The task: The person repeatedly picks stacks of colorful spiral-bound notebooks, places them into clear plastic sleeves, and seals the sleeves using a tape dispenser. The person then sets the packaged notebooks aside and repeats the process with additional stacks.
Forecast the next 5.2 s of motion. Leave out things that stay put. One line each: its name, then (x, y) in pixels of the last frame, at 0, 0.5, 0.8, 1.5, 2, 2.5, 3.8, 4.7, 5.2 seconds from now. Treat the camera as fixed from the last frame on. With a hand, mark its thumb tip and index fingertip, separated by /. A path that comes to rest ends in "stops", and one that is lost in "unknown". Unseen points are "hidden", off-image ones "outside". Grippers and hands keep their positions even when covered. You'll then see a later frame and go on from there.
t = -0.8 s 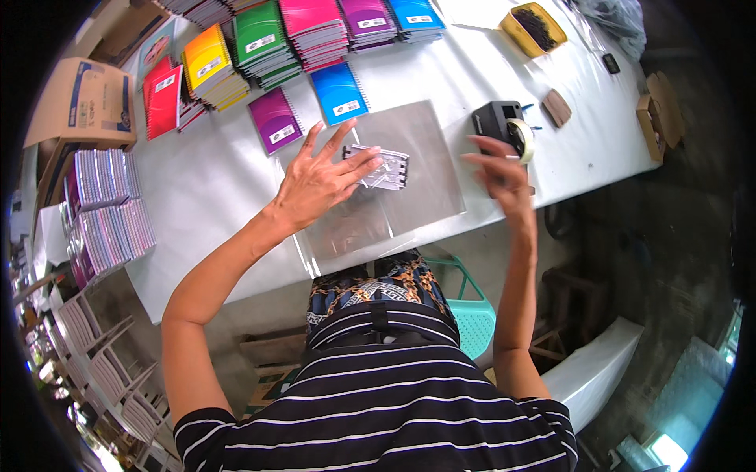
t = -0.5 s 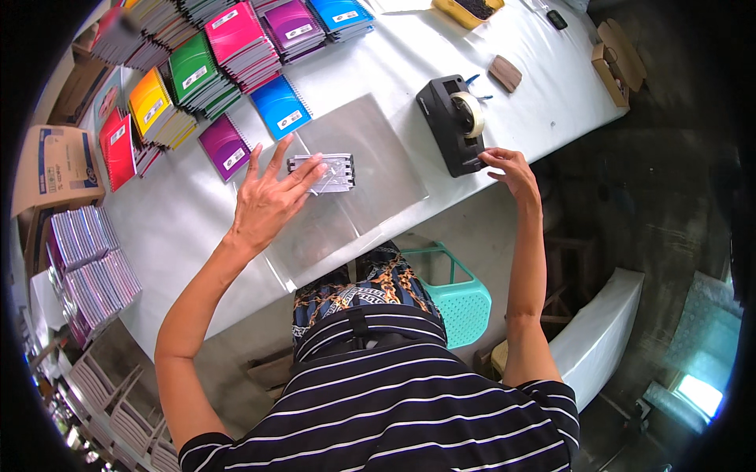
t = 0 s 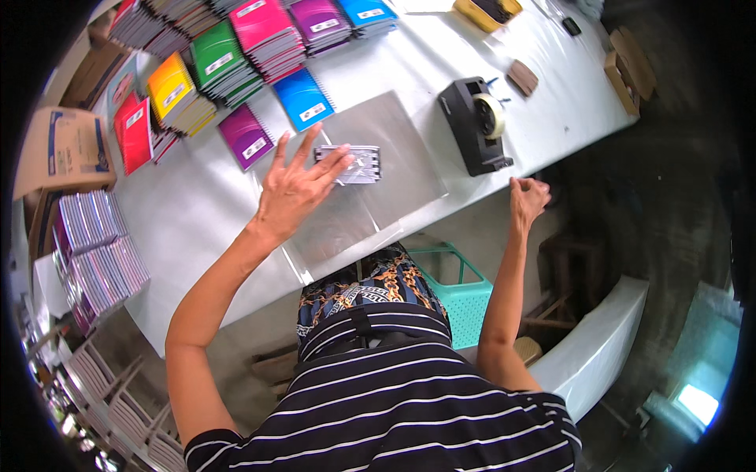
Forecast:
plastic-wrapped pack of notebooks: (348, 164) (353, 166) (362, 168) (180, 226) (51, 260) (53, 270) (52, 260) stops
purple spiral notebook: (319, 17) (319, 17) (319, 17) (319, 17) hidden hidden (281, 118) (229, 194) (211, 224)
pink spiral notebook: (260, 21) (260, 21) (260, 21) (260, 21) (260, 21) (260, 21) (260, 21) (195, 174) (178, 192)
red spiral notebook: (137, 136) (137, 136) (137, 136) (137, 136) (137, 136) (137, 136) (137, 136) (137, 136) (161, 181)
left hand: (325, 185)/(351, 157) (332, 189)/(351, 159) (354, 175)/(363, 140) (100, 323)/(86, 321) (41, 295)/(51, 277) (46, 303)/(44, 281) (264, 108)/(274, 102) (181, 180)/(189, 168) (156, 217)/(183, 186)
right hand: (513, 179)/(520, 185) (352, 186)/(354, 200) (361, 188)/(365, 192) (162, 219)/(176, 193) (39, 262)/(45, 248) (64, 275)/(55, 266) (278, 17)/(305, 4) (161, 137)/(175, 136) (143, 143)/(134, 155)

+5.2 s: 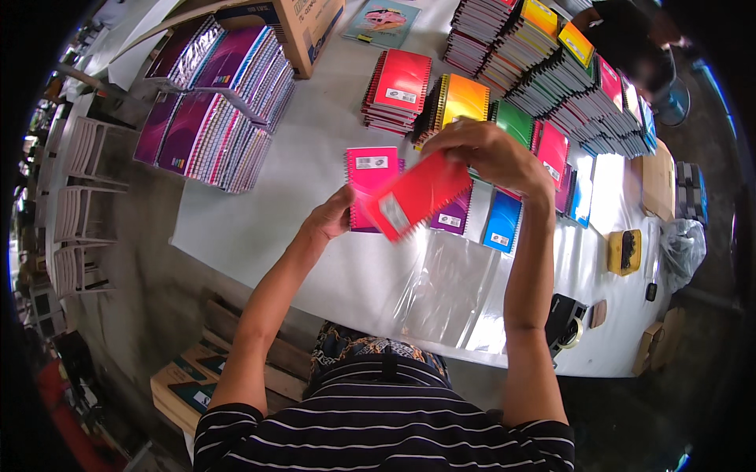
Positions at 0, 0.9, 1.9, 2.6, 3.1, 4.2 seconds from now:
pink spiral notebook: (371, 179) hidden (447, 175) (444, 174) (415, 174) (357, 157)
red spiral notebook: (417, 194) (422, 223) (433, 186) (436, 186) (403, 189) hidden
yellow spiral notebook: (464, 103) (429, 176) (432, 210) (433, 214) (406, 215) hidden
green spiral notebook: (513, 123) (513, 123) (459, 217) (459, 217) (434, 216) hidden
pink spiral notebook: (552, 152) (552, 152) (552, 152) (498, 192) (500, 191) (358, 181)
red spiral notebook: (403, 80) (403, 80) (403, 80) (403, 80) (403, 80) (387, 182)
left hand: (350, 185)/(380, 180) (393, 172)/(426, 183) (454, 218)/(456, 207) (447, 202)/(453, 206) (422, 201)/(431, 203) (367, 171)/(389, 171)
right hand: (444, 152)/(427, 146) (476, 164)/(465, 161) (531, 197)/(546, 182) (518, 179)/(530, 173) (500, 212)/(506, 198) (405, 217)/(395, 207)

